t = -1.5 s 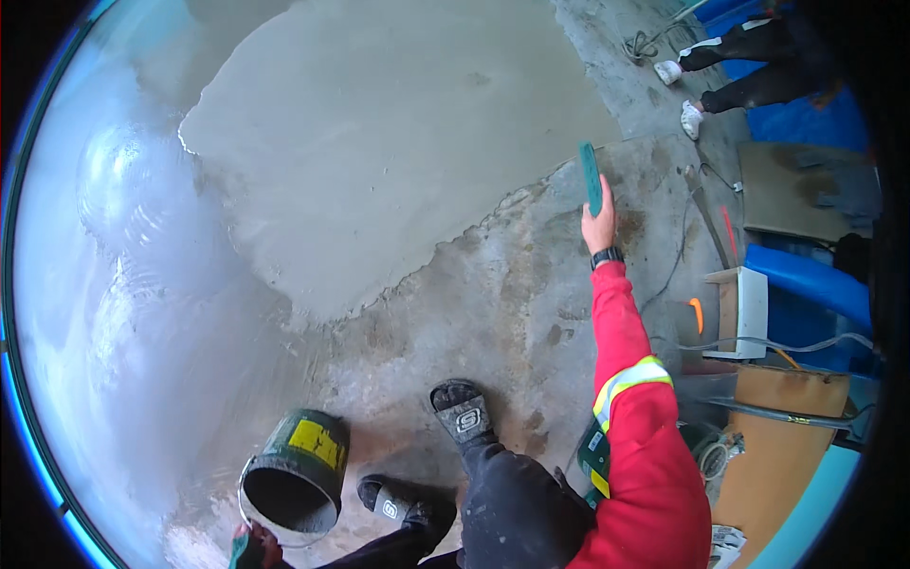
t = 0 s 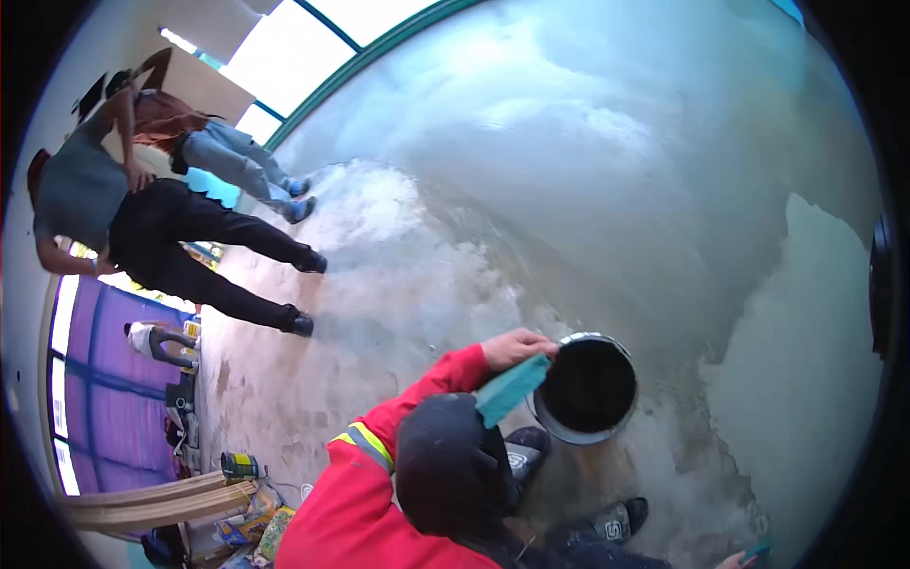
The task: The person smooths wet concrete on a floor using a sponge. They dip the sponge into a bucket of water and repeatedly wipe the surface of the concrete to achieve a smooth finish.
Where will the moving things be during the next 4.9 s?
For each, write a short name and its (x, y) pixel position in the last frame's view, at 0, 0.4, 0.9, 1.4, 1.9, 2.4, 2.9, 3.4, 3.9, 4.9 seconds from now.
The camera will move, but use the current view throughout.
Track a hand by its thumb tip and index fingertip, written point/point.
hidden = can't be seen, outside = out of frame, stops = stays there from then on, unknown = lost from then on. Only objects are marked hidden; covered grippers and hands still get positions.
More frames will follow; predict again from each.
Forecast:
dark green bucket with yellow label: (583, 388) (596, 398) (488, 352) (376, 251) (378, 248) (379, 253) (380, 253) (382, 256) (378, 254) (379, 248)
long teal sponge: (758, 549) (727, 553) outside (579, 475) (647, 445) (643, 402) (518, 263) (652, 403) (676, 409) (485, 238)
triangular teal sponge piece: (510, 388) (536, 421) (437, 415) (337, 293) (328, 243) (327, 251) (327, 253) (331, 250) (325, 255) (336, 257)
left hand: (560, 342)/(560, 359) (576, 359)/(574, 375) (458, 336)/(450, 352) (357, 254)/(358, 262) (337, 225)/(338, 230) (342, 232)/(343, 237) (342, 233)/(346, 237) (340, 233)/(343, 237) (337, 233)/(339, 237) (346, 234)/(348, 238)
right hand: (753, 553)/(764, 552) (742, 551)/(752, 547) outside (569, 476)/(601, 482) (629, 430)/(653, 440) (624, 399)/(649, 398) (503, 284)/(521, 265) (639, 402)/(665, 402) (662, 416)/(684, 411) (473, 254)/(485, 234)

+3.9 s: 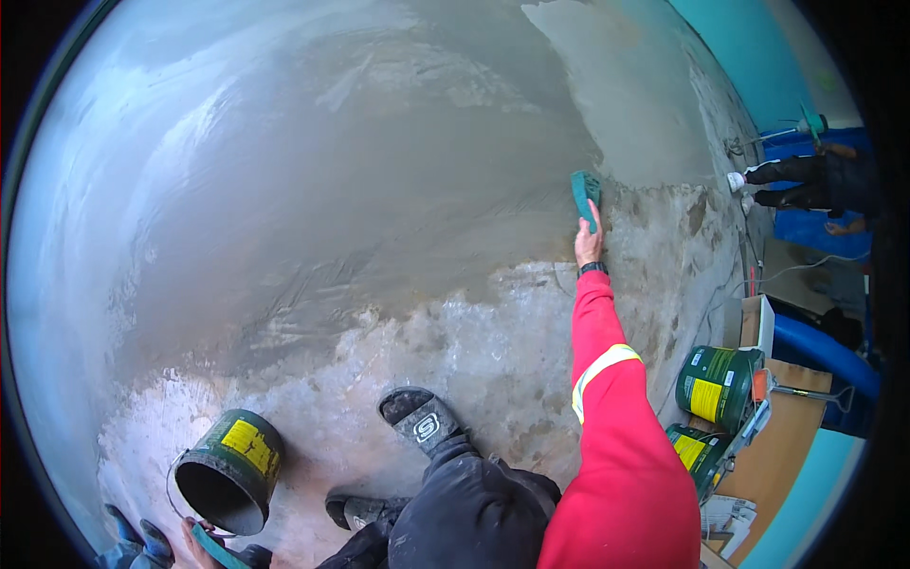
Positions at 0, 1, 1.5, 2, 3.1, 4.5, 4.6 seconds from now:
dark green bucket with yellow label: (229, 472) (231, 471) (244, 450) (248, 437) (229, 464) (216, 475) (215, 473)
long teal sponge: (586, 199) (293, 298) (206, 508) hidden hidden hidden hidden
triangular teal sponge piece: (218, 548) (231, 541) (252, 506) (297, 494) (286, 515) stops
left hand: (183, 518)/(189, 517) (194, 510)/(200, 510) (205, 486)/(213, 477) (260, 512)/(263, 506) (211, 507)/(184, 498) (192, 506)/(167, 495) (190, 501)/(165, 489)
right hand: (584, 213)/(591, 194) (302, 328)/(288, 295) (216, 492)/(188, 490) (271, 464)/(258, 454) (247, 464)/(218, 446) (227, 473)/(225, 468) (237, 465)/(235, 457)

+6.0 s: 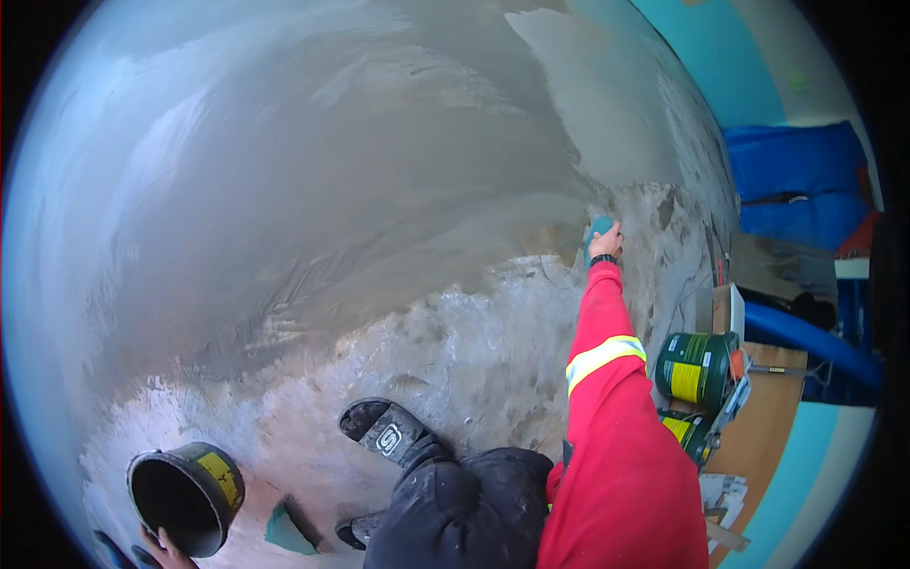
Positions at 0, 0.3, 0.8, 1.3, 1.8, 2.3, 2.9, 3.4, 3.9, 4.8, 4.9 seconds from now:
dark green bucket with yellow label: (186, 498) (191, 502) (192, 497) (193, 509) (199, 506) (201, 502) (210, 503) (215, 508) (216, 487) stops
long teal sponge: (597, 235) (516, 195) (369, 260) (603, 221) (384, 233) (318, 286) (249, 308) (134, 419) hidden hidden hidden
left hand: (160, 526)/(145, 521) (162, 532)/(146, 522) (163, 526)/(147, 517) (163, 543)/(149, 537) (168, 538)/(150, 530) (176, 535)/(156, 528) (187, 538)/(168, 533) (197, 542)/(179, 538) (190, 523)/(164, 516) (198, 519)/(166, 509) (195, 519)/(163, 508)
right hand: (594, 229)/(613, 217) (505, 200)/(522, 179) (389, 282)/(376, 244) (599, 221)/(612, 199) (379, 259)/(370, 224) (336, 303)/(310, 277) (247, 327)/(223, 303) (147, 420)/(119, 406) (220, 494)/(209, 490) (230, 483)/(214, 474) (221, 482)/(209, 472)

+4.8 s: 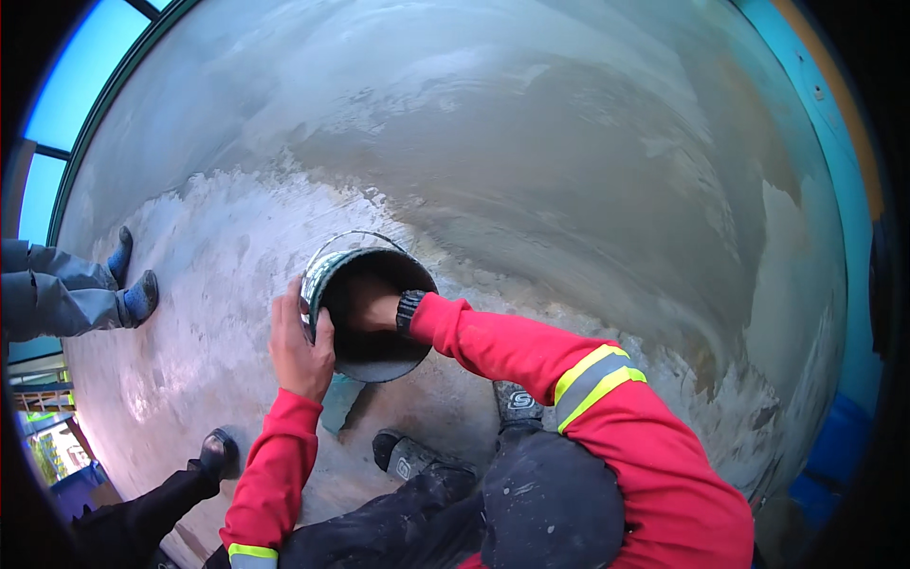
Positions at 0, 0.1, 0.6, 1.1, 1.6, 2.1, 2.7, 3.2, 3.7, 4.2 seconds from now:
dark green bucket with yellow label: (368, 310) (367, 310) (367, 307) (341, 308) (337, 321) (332, 317) (323, 323) (323, 322) (326, 321) (312, 318)
long teal sponge: hidden hidden hidden (343, 260) (315, 188) (499, 251) (312, 182) (507, 249) (406, 220) (481, 260)
left hand: (321, 311)/(301, 273) (318, 307)/(298, 270) (315, 304)/(296, 267) (287, 311)/(269, 277) (285, 334)/(263, 301) (280, 322)/(262, 290) (274, 332)/(257, 299) (269, 328)/(253, 295) (270, 328)/(254, 296) (257, 323)/(242, 294)
right hand: (348, 318)/(336, 299) (343, 310)/(336, 293) (336, 315)/(335, 306) (345, 277)/(325, 219) (321, 184)/(290, 185) (513, 262)/(483, 246) (318, 180)/(299, 176) (517, 256)/(498, 244) (407, 228)/(383, 215) (478, 274)/(463, 264)

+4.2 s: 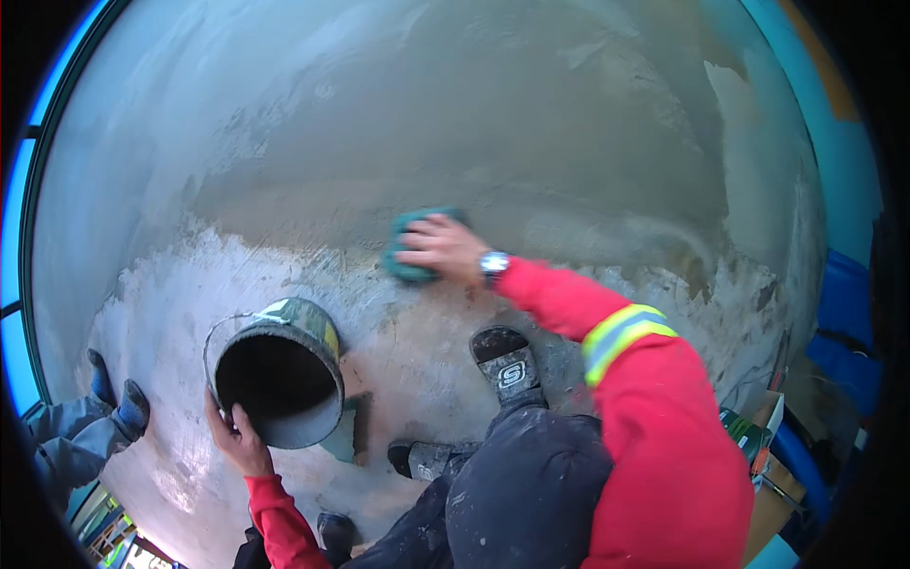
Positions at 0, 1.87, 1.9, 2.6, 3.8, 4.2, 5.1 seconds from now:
dark green bucket with yellow label: (277, 374) (276, 369) (279, 366) (260, 369) (288, 376) (327, 361) (311, 377)
long teal sponge: (419, 245) (624, 234) (640, 245) (716, 241) (283, 369) hidden hidden
left hand: (231, 405)/(206, 384) (231, 398)/(208, 378) (231, 398)/(207, 377) (213, 396)/(194, 381) (240, 390)/(212, 366) (278, 371)/(243, 338) (279, 363)/(246, 327)
right hand: (422, 260)/(402, 256) (628, 240)/(608, 221) (650, 254)/(632, 232) (707, 247)/(729, 240) (344, 376)/(294, 315) (297, 348)/(275, 339) (308, 332)/(284, 322)

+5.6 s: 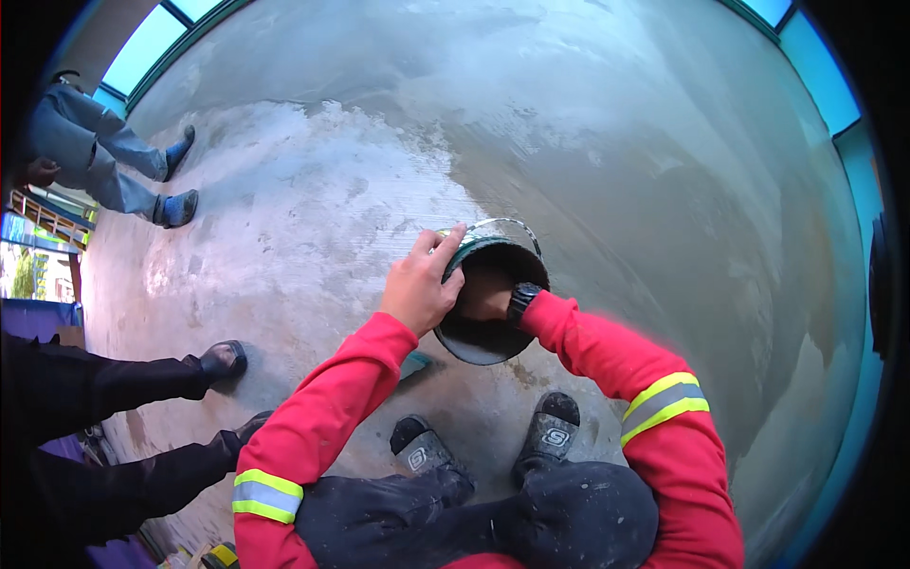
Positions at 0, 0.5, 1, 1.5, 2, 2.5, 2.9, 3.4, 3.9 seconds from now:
dark green bucket with yellow label: (489, 296) (480, 299) (470, 286) (414, 268) (414, 268) (414, 268) (398, 263) (253, 184) (234, 177)
long teal sponge: hidden hidden hidden (404, 233) (591, 216) (660, 268) (649, 242) (450, 145) (367, 157)
triangular teal sponge piece: (414, 366) (414, 366) (414, 366) (414, 366) (339, 310) (249, 279) stops
left hand: (459, 266)/(463, 223) (451, 267)/(455, 226) (431, 253)/(428, 216) (364, 311)/(345, 284) (344, 303)/(322, 292) (307, 240)/(287, 239) (390, 266)/(387, 234) (252, 228)/(243, 212) (216, 222)/(208, 215)
right hand: (454, 287)/(442, 269) (447, 264)/(438, 254) (439, 255)/(439, 247) (398, 241)/(395, 212) (598, 196)/(596, 179) (670, 257)/(661, 251) (662, 226)/(659, 217) (449, 145)/(461, 123) (387, 157)/(371, 150)

